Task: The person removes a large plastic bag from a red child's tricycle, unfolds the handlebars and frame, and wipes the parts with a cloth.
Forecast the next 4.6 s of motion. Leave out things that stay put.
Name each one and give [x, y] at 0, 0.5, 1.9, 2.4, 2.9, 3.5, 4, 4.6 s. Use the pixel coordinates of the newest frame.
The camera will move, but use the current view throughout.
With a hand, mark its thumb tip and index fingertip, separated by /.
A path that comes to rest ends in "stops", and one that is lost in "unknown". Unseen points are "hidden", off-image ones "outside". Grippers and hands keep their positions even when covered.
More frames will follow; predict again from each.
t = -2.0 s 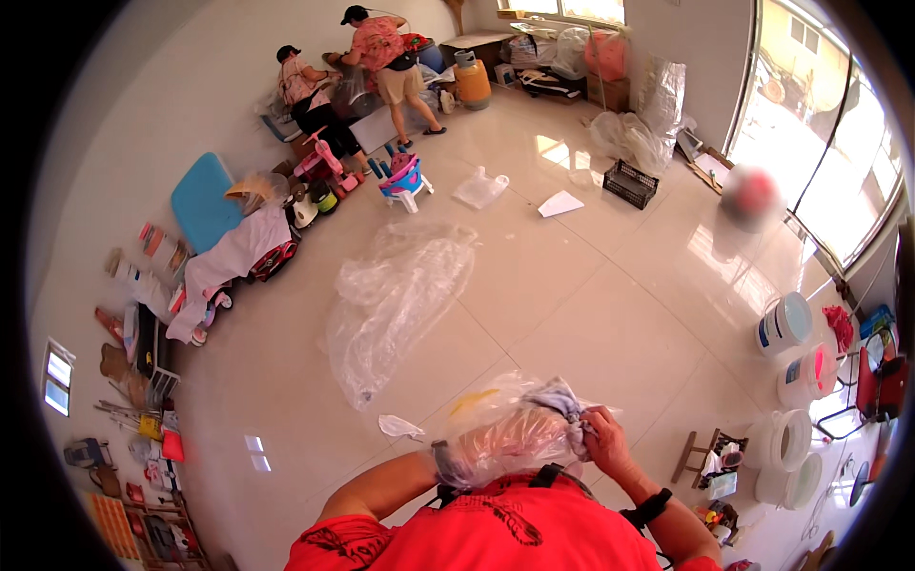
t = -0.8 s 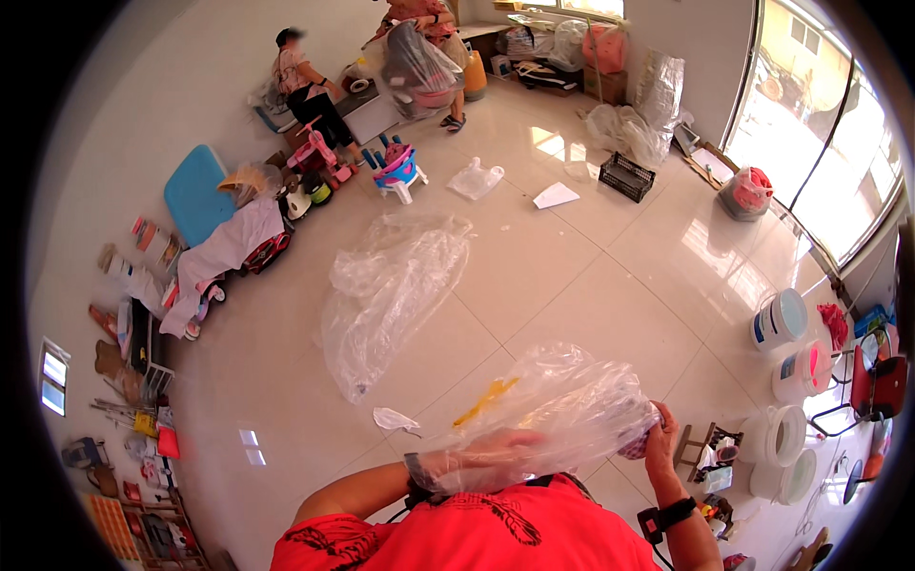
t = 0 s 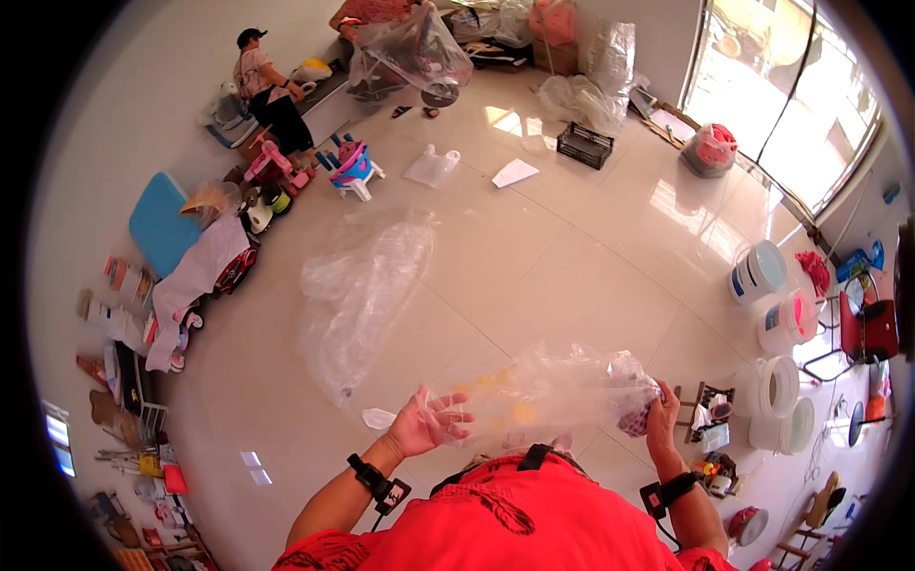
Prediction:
clear plastic bag with yellow print: [543, 395] [565, 392] [346, 245] [319, 263] [312, 227] [342, 181] [351, 171] [365, 121]
checkered cloth: [638, 411] [652, 426] [548, 302] [469, 227] [516, 341] [482, 336] [454, 330] [439, 330]
left hand: [425, 386]/[465, 401] [468, 392]/[485, 403] [286, 253]/[287, 248] [275, 245]/[275, 239] [295, 186]/[300, 183] [315, 150]/[321, 142] [325, 144]/[333, 138] [326, 160]/[331, 164]
right hand: [655, 394]/[649, 384] [666, 407]/[661, 401] [544, 288]/[552, 272] [471, 228]/[479, 194] [513, 328]/[532, 302] [482, 326]/[512, 311] [456, 320]/[489, 309] [447, 316]/[474, 309]

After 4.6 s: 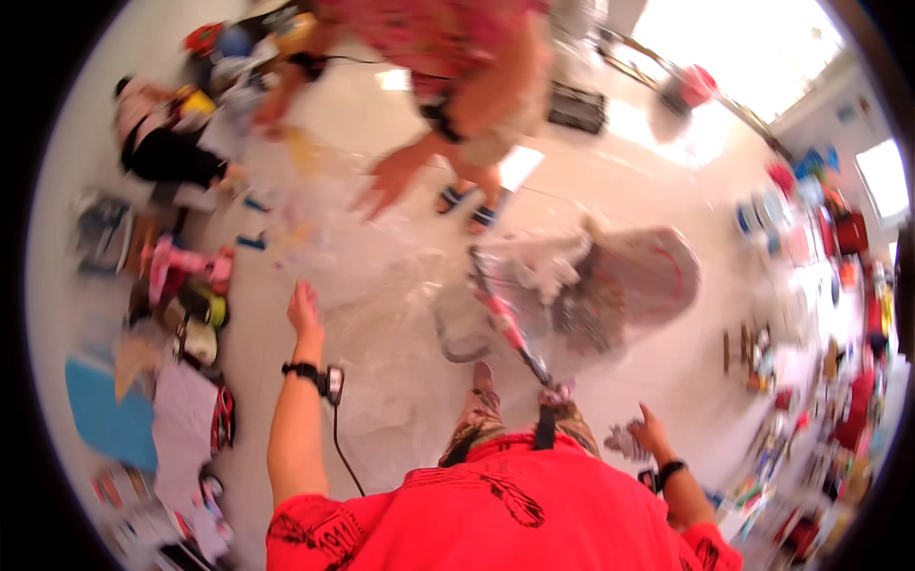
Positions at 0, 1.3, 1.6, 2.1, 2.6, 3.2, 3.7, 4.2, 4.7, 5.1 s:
checkered cloth: [626, 441] [667, 425] [682, 426] [700, 462] [701, 472] [723, 469] [741, 471] [759, 439] [734, 442] [709, 481]
red child's tricycle: [586, 297] [575, 300] [576, 295] [584, 296] [572, 317] [578, 370] [590, 395] [615, 430] [613, 418] [613, 418]
large clear plastic cover bag: [586, 290] [564, 297] [566, 295] [574, 306] [563, 320] [566, 378] [576, 402] [605, 432] [600, 411] [600, 411]
small clear plastic bag: [548, 267] [548, 267] [548, 267] [548, 267] [548, 267] [548, 267] [548, 267] [548, 267] [548, 267] [576, 448]
left hand: [299, 287]/[305, 284] [489, 352]/[485, 353] [482, 356]/[476, 357] [500, 367]/[500, 368] [502, 403]/[504, 405] [557, 468]/[560, 465] [592, 467]/[595, 462] [637, 476]/[640, 473] [625, 497]/[601, 501] [607, 469]/[592, 469]
right hand: [629, 426]/[641, 402] [673, 414]/[673, 406] [689, 414]/[688, 406] [707, 453]/[705, 449] [706, 461]/[704, 459] [728, 459]/[727, 457] [745, 461]/[744, 457] [760, 433]/[759, 430] [736, 443]/[736, 435] [715, 480]/[709, 471]

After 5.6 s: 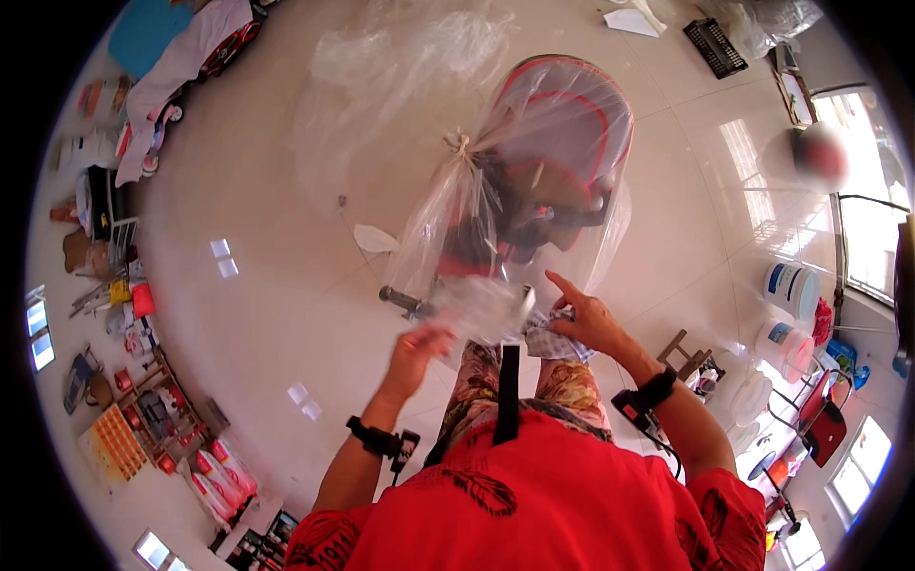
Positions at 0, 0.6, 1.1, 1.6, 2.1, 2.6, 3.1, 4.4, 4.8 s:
checkered cloth: [553, 335] [537, 340] [554, 361] [558, 389] [593, 415] [575, 423] [536, 462] [546, 431] [540, 430]
small clear plastic bag: [479, 307] [434, 310] [479, 309] [486, 330] [516, 375] [510, 402] [486, 455] [494, 509] [493, 533]
left hand: [446, 341]/[450, 335] [348, 311]/[367, 290] [413, 327]/[422, 318] [417, 351]/[426, 344] [466, 375]/[473, 377] [481, 433]/[471, 420] [469, 481]/[471, 477] [494, 548]/[495, 542] [490, 569]/[495, 564]
right hand: [558, 328]/[554, 273] [533, 345]/[524, 295] [564, 330]/[564, 323] [575, 366]/[570, 358] [576, 396]/[571, 377] [565, 400]/[563, 394] [521, 449]/[518, 446] [521, 433]/[515, 423] [513, 433]/[510, 423]

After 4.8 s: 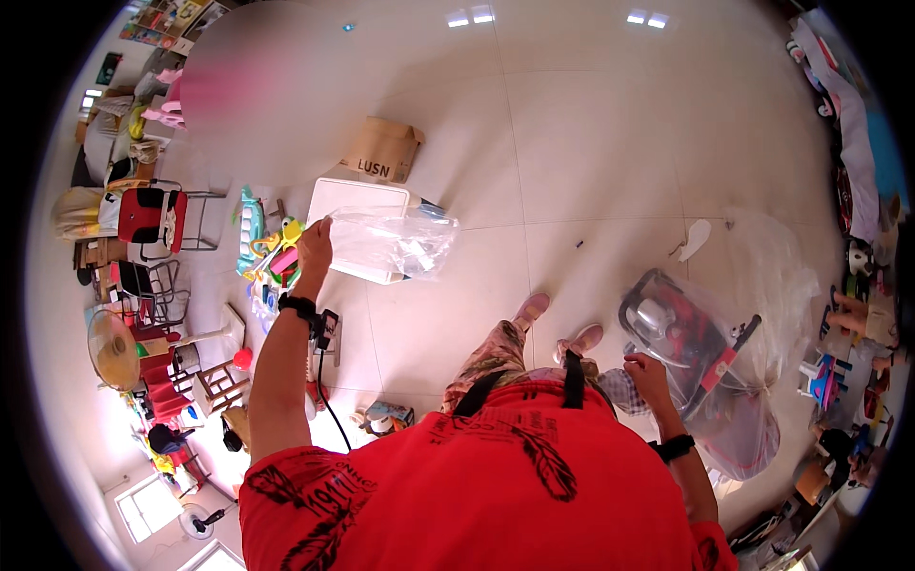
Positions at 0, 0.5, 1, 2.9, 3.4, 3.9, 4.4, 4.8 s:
checkered cloth: [620, 390] [625, 395] [616, 396] [658, 396] stops
red child's tricycle: [701, 371] [701, 371] [701, 371] [707, 389] [706, 391] [711, 392] stops
large clear plastic cover bag: [705, 378] [705, 378] [705, 378] [705, 378] [702, 387] [703, 383] [702, 383] [721, 392]
small clear plastic bag: [396, 243] [362, 225] [424, 174] stops
cream tie strip: [764, 381] [764, 381] [764, 381] [764, 381] [766, 379] [763, 362] [754, 362] [765, 369]
left hand: [327, 219]/[325, 225] [296, 225]/[293, 231] [353, 197]/[350, 188] [732, 351]/[736, 349] [758, 375]/[759, 375] [764, 352]/[763, 350] [749, 354]/[747, 350] [761, 358]/[757, 352]
right hand: [629, 365]/[628, 358] [633, 368]/[633, 362] [629, 373]/[631, 368] [674, 390]/[674, 389] stops

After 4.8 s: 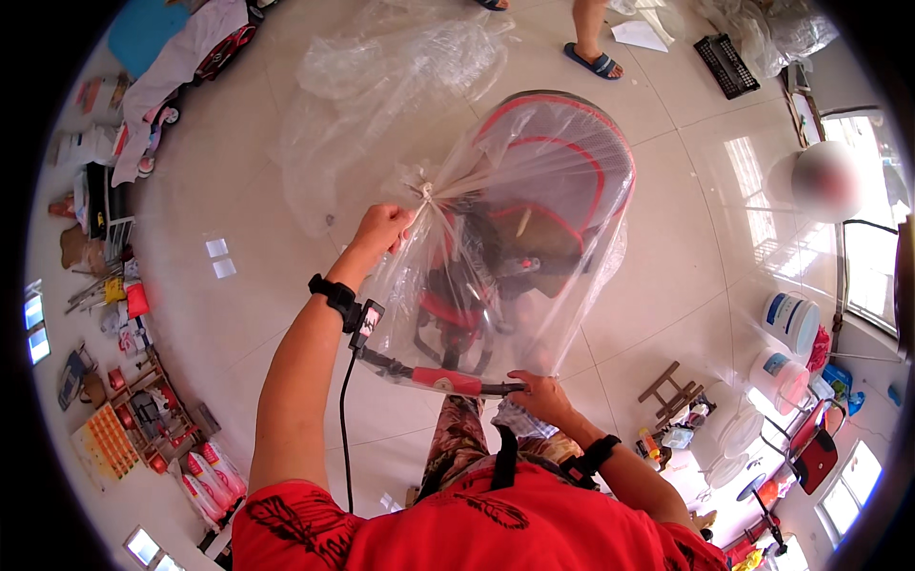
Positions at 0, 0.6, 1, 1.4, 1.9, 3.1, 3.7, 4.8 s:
checkered cloth: [522, 418] [495, 337] [466, 285] [457, 285] [458, 266] [503, 360] [471, 296] [503, 388]
cream tie strip: [423, 200] [435, 230] [434, 229] [433, 223] [435, 221] [444, 225] [444, 223] [438, 209]
left hand: [414, 213]/[410, 227] [436, 257]/[441, 261] [435, 258]/[439, 264] [440, 217]/[429, 213] [426, 198]/[423, 203] [411, 210]/[410, 214] [415, 216]/[412, 219] [420, 176]/[419, 181]
right hand: [514, 397]/[513, 375] [479, 303]/[477, 299] [442, 251]/[443, 253] [435, 254]/[435, 250] [454, 229]/[455, 228] [500, 310]/[499, 310] [456, 268]/[455, 272] [487, 378]/[484, 374]

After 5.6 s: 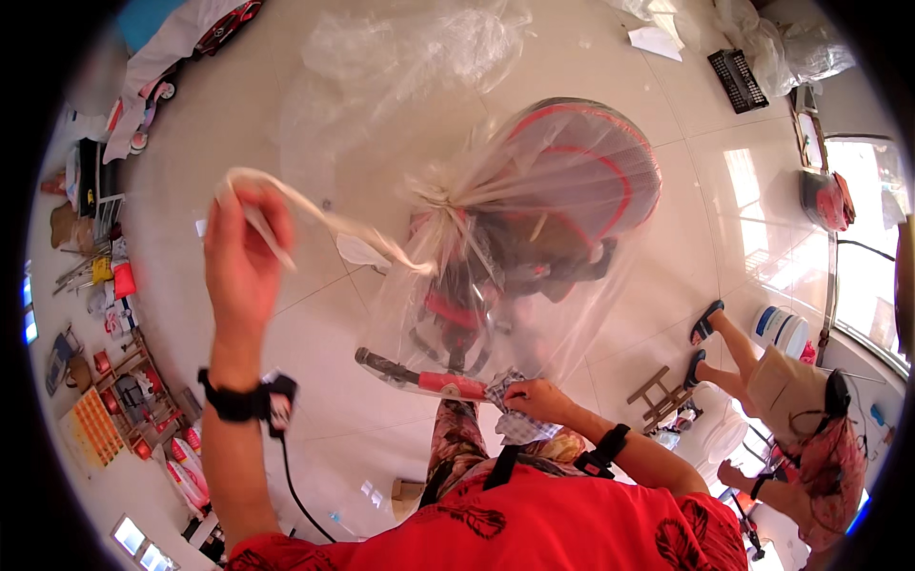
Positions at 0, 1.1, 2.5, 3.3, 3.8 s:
checkered cloth: [520, 411] [547, 404] [557, 414] [500, 418] [543, 441]
large clear plastic cover bag: [515, 236] [504, 310] [519, 332] [519, 319] [555, 306]
left hand: [225, 196]/[258, 195] [422, 468]/[424, 466] [371, 389]/[357, 388] [355, 352]/[346, 359] [421, 399]/[403, 392]
right hand: [511, 403]/[509, 400] [552, 388]/[549, 367] [504, 415]/[498, 408] [468, 394]/[476, 389] [527, 415]/[525, 406]

